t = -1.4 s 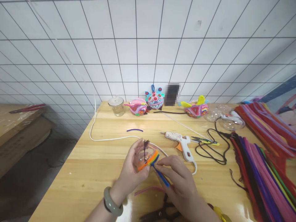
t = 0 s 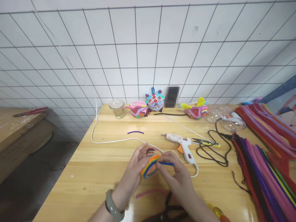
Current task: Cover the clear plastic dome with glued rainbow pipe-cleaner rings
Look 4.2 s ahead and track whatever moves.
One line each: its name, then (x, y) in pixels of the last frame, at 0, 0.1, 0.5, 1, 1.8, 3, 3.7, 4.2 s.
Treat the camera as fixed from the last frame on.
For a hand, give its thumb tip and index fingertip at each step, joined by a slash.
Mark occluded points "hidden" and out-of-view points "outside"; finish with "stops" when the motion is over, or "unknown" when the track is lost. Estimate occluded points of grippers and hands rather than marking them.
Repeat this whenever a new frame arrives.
clear plastic dome with rainbow pipe-cleaner rings: (150, 164) (151, 163) (152, 165) (153, 165) (151, 161) (152, 158) (140, 156) (135, 154)
left hand: (150, 155)/(149, 144) (151, 158)/(149, 145) (153, 163)/(151, 145) (152, 161)/(151, 146) (152, 161)/(146, 143) (151, 163)/(145, 143) (128, 152)/(133, 136) (123, 150)/(130, 133)
right hand: (158, 162)/(156, 164) (158, 163)/(156, 165) (157, 166)/(154, 165) (158, 164)/(155, 164) (158, 166)/(154, 164) (161, 168)/(155, 165) (186, 148)/(187, 151) (181, 151)/(186, 157)

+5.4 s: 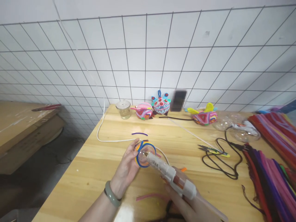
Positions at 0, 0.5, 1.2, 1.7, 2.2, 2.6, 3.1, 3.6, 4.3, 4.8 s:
right hand: (167, 185)/(166, 189) (167, 186)/(166, 191) (169, 186)/(172, 193) (169, 184)/(167, 189) (168, 184)/(170, 193) (168, 183)/(171, 193) (170, 183)/(172, 193) (172, 183)/(170, 187) (172, 182)/(174, 190) (174, 182)/(172, 184)

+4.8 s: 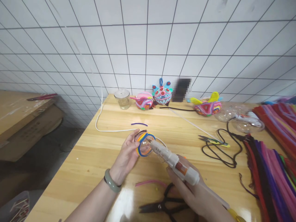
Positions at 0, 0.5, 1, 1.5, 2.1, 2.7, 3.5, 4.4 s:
clear plastic dome with rainbow pipe-cleaner rings: (146, 144) (146, 144) (146, 144) (146, 144) (143, 142) (147, 145) (155, 150) (158, 155)
white hot glue gun: (173, 160) (174, 161) (179, 158) (190, 143) stops
left hand: (141, 142)/(140, 131) (141, 142)/(139, 131) (141, 142)/(139, 131) (140, 141)/(139, 131) (138, 139)/(136, 130) (147, 146)/(141, 131) (156, 156)/(150, 137) (158, 163)/(156, 140)
right hand: (173, 171)/(171, 172) (173, 171)/(167, 164) (173, 167)/(173, 171) (193, 144)/(185, 148) (188, 140)/(187, 150) (189, 144)/(195, 153) (168, 165)/(161, 164) (168, 162)/(164, 166)

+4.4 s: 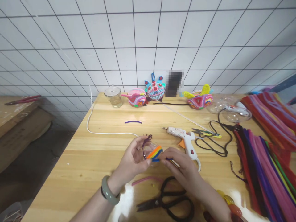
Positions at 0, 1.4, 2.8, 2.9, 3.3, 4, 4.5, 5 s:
clear plastic dome with rainbow pipe-cleaner rings: (153, 152) (154, 154) (154, 155) (154, 155) (153, 155) (154, 157) stops
left hand: (153, 161)/(149, 138) (153, 162)/(150, 139) (154, 164)/(151, 140) (154, 164)/(151, 140) (153, 164)/(151, 140) (154, 164)/(151, 141) (153, 165)/(151, 141) (152, 168)/(151, 140)
right hand: (163, 159)/(159, 163) (166, 153)/(165, 157) (165, 154)/(166, 159) (165, 155)/(167, 159) (165, 155)/(166, 160) (162, 156)/(165, 159) (162, 158)/(165, 158) (165, 161)/(165, 153)

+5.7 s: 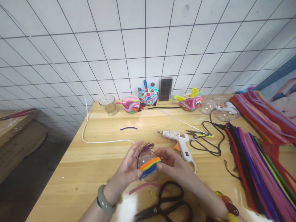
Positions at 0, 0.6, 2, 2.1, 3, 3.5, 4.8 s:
clear plastic dome with rainbow pipe-cleaner rings: (149, 165) (148, 164) (147, 163) (146, 163) (144, 159) (144, 158) (134, 151)
left hand: (143, 171)/(144, 142) (150, 172)/(147, 144) (150, 168)/(146, 143) (150, 168)/(145, 142) (147, 164)/(141, 140) (146, 163)/(140, 140) (123, 146)/(125, 134)
right hand: (157, 164)/(155, 157) (151, 167)/(153, 156) (152, 167)/(150, 154) (152, 166)/(150, 154) (154, 166)/(147, 161) (154, 167)/(147, 163) (177, 148)/(187, 153)

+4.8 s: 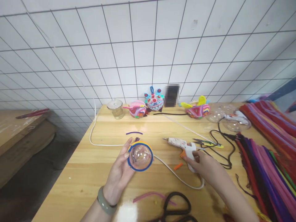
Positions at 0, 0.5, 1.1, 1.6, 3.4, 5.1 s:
clear plastic dome with rainbow pipe-cleaner rings: (140, 157) (140, 154) (139, 154) (147, 162) (134, 150) (134, 150)
white hot glue gun: (187, 148) (188, 141) (174, 160) (179, 157) hidden hidden
left hand: (130, 151)/(131, 139) (130, 149)/(130, 139) (136, 152)/(130, 139) (149, 170)/(148, 158) (135, 156)/(127, 145) (135, 156)/(127, 145)
right hand: (184, 156)/(194, 163) (185, 152)/(190, 161) (172, 175)/(171, 178) (171, 169)/(169, 160) unknown

